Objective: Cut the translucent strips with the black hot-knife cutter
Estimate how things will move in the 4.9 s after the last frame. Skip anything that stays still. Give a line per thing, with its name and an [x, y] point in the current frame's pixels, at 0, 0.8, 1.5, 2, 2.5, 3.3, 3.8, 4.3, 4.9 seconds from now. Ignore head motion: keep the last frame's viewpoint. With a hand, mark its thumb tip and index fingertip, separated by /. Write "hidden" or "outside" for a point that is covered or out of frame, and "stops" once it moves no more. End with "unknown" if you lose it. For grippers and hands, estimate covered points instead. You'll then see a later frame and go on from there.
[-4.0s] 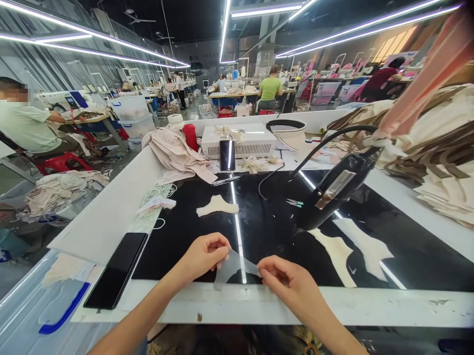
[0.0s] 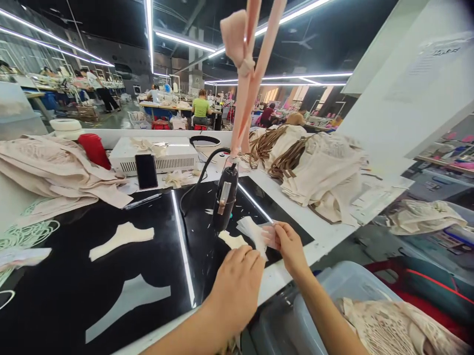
translucent T-shaped strip: [256, 236] [215, 283] [138, 332] [128, 329] [124, 319] [130, 324] [128, 354] [126, 344] [127, 337]
stack of white translucent strips: [267, 235] [254, 243] stops
left hand: [256, 277]/[267, 266] [215, 269]/[216, 285] [115, 307]/[115, 327] [95, 320]/[90, 350] [96, 330]/[93, 344] [89, 333]/[83, 345] outside outside [122, 330]/[131, 340]
right hand: [271, 223]/[273, 226] [215, 272]/[214, 282] [161, 321]/[173, 332] [157, 314]/[178, 330] [152, 314]/[166, 325] [163, 313]/[171, 318] outside/[133, 338] [133, 342]/[143, 343] [148, 318]/[147, 312]

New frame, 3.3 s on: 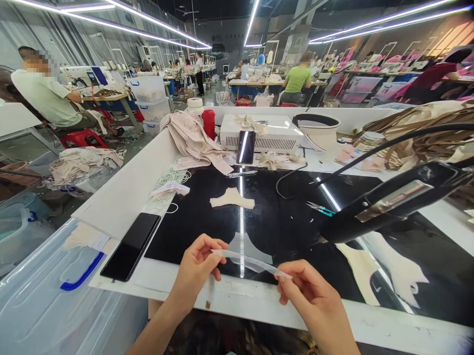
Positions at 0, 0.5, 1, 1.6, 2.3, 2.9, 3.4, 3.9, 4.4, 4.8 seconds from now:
black hot-knife cutter: [393, 201] [393, 201] [393, 201] [393, 201] [393, 201] [393, 201] [393, 201] [393, 201] [393, 201] [379, 194]
translucent T-shaped strip: [248, 262] [248, 282] [252, 275] [249, 270] [245, 245] [243, 246] [243, 245] [243, 241] [250, 249] [252, 250]
left hand: [225, 251]/[219, 256] [243, 286]/[249, 285] [254, 280]/[244, 279] [253, 264]/[250, 274] [235, 242]/[235, 244] [235, 243]/[234, 249] [237, 242]/[239, 247] [244, 250]/[248, 247] [252, 256]/[248, 251] [251, 255]/[248, 250]
right hand: [277, 272]/[277, 279] [252, 294]/[249, 273] [260, 278]/[259, 283] [267, 268]/[258, 262] [256, 245]/[247, 243] [254, 244]/[246, 241] [254, 244]/[246, 241] [253, 243]/[245, 240] [355, 246]/[403, 234] [346, 207]/[362, 177]

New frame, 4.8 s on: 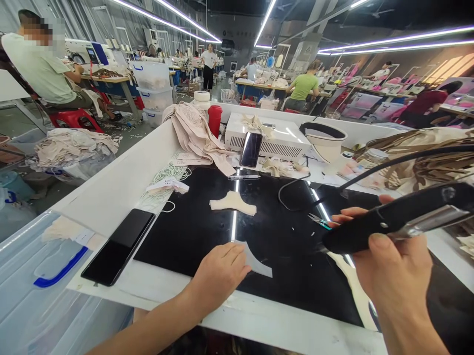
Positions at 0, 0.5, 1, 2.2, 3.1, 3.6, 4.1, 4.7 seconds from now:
black hot-knife cutter: [404, 219] [320, 209] [307, 208] [292, 204] [368, 243] [366, 246] [370, 253] [334, 237]
translucent T-shaped strip: [250, 259] [250, 258] [250, 258] [252, 259] [251, 258] [250, 258] [250, 259] [236, 260]
left hand: [250, 265]/[246, 259] [249, 264]/[247, 261] [249, 264]/[246, 260] [250, 265]/[247, 258] [251, 270]/[250, 257] [250, 270]/[249, 257] [250, 271]/[250, 258] [216, 267]/[220, 253]
right hand: [366, 229]/[381, 197] [283, 217]/[300, 200] [272, 212]/[292, 200] [263, 208]/[282, 196] [321, 243]/[342, 226] [318, 243]/[339, 228] [322, 250]/[342, 234] [290, 241]/[307, 220]

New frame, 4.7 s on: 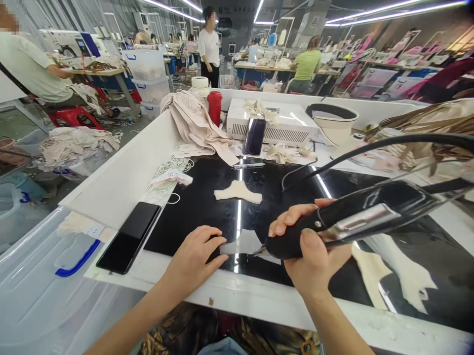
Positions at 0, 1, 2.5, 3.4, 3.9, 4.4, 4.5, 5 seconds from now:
black hot-knife cutter: [348, 219] [294, 212] [284, 219] [334, 205] [311, 204] [307, 208] [308, 215] [306, 226]
translucent T-shaped strip: [247, 244] [247, 244] [247, 244] [247, 244] [250, 248] [247, 249] [246, 252] [234, 257]
left hand: [223, 254]/[226, 241] [222, 251]/[222, 255] [211, 248]/[215, 250] [230, 253]/[243, 240] [231, 272]/[247, 238] stops
right hand: [299, 226]/[317, 204] [256, 219]/[275, 200] [243, 225]/[259, 206] [282, 214]/[303, 194] [268, 211]/[286, 194] [264, 215]/[282, 200] [265, 220]/[282, 201] [254, 232]/[272, 212]

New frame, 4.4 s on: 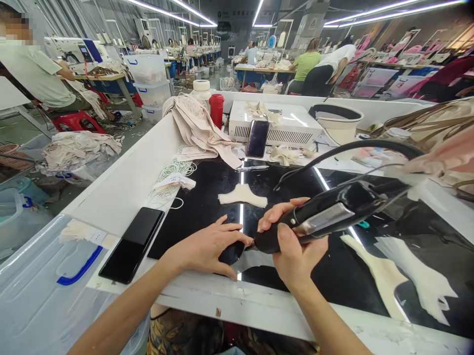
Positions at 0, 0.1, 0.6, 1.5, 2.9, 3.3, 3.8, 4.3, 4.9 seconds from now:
black hot-knife cutter: [322, 216] [324, 223] [322, 236] [355, 218] [342, 228] [336, 233] [344, 250] [380, 222] [351, 231]
translucent T-shaped strip: [256, 257] [256, 257] [256, 257] [247, 227] [247, 248] [246, 249] [247, 253] [259, 251] [257, 248]
translucent T-shaped strip: [256, 257] [254, 260] [241, 265] [247, 228] [247, 249] [245, 250] [246, 254] [259, 252] [257, 249]
left hand: [240, 279]/[253, 246] [239, 279]/[253, 247] [239, 282]/[254, 248] [225, 221]/[232, 221] [244, 283]/[260, 253] [244, 279]/[261, 253] [245, 283]/[261, 253] [245, 273]/[251, 264] [246, 274]/[253, 264]
right hand: [275, 222]/[294, 206] [276, 229]/[293, 208] [265, 241]/[283, 220] [306, 219]/[327, 204] [294, 228]/[313, 212] [289, 236]/[306, 218] [291, 252]/[306, 229] [330, 220]/[356, 209] [299, 229]/[321, 215]

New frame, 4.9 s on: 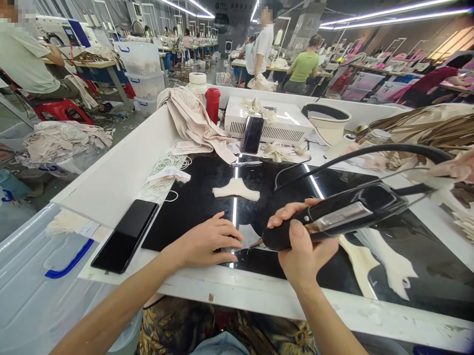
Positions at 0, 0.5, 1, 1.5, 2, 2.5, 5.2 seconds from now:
black hot-knife cutter: [332, 217] [337, 226] [332, 232] [341, 231] [346, 224] [351, 223] [385, 193]
translucent T-shaped strip: [249, 238] [250, 241] [248, 243] [249, 245] [256, 245] [257, 246] [242, 226]
translucent T-shaped strip: [249, 238] [250, 241] [248, 243] [249, 245] [256, 245] [257, 246] [242, 226]
left hand: [238, 262]/[244, 253] [236, 266]/[249, 251] [234, 267]/[249, 252] [237, 266]/[244, 256] [243, 273]/[259, 256] [243, 273]/[257, 259] unknown
right hand: [287, 217]/[307, 204] [290, 227]/[308, 210] [285, 234]/[301, 217] [296, 232]/[315, 215] [310, 222]/[332, 211] [315, 220]/[337, 210] [257, 230]/[252, 231]

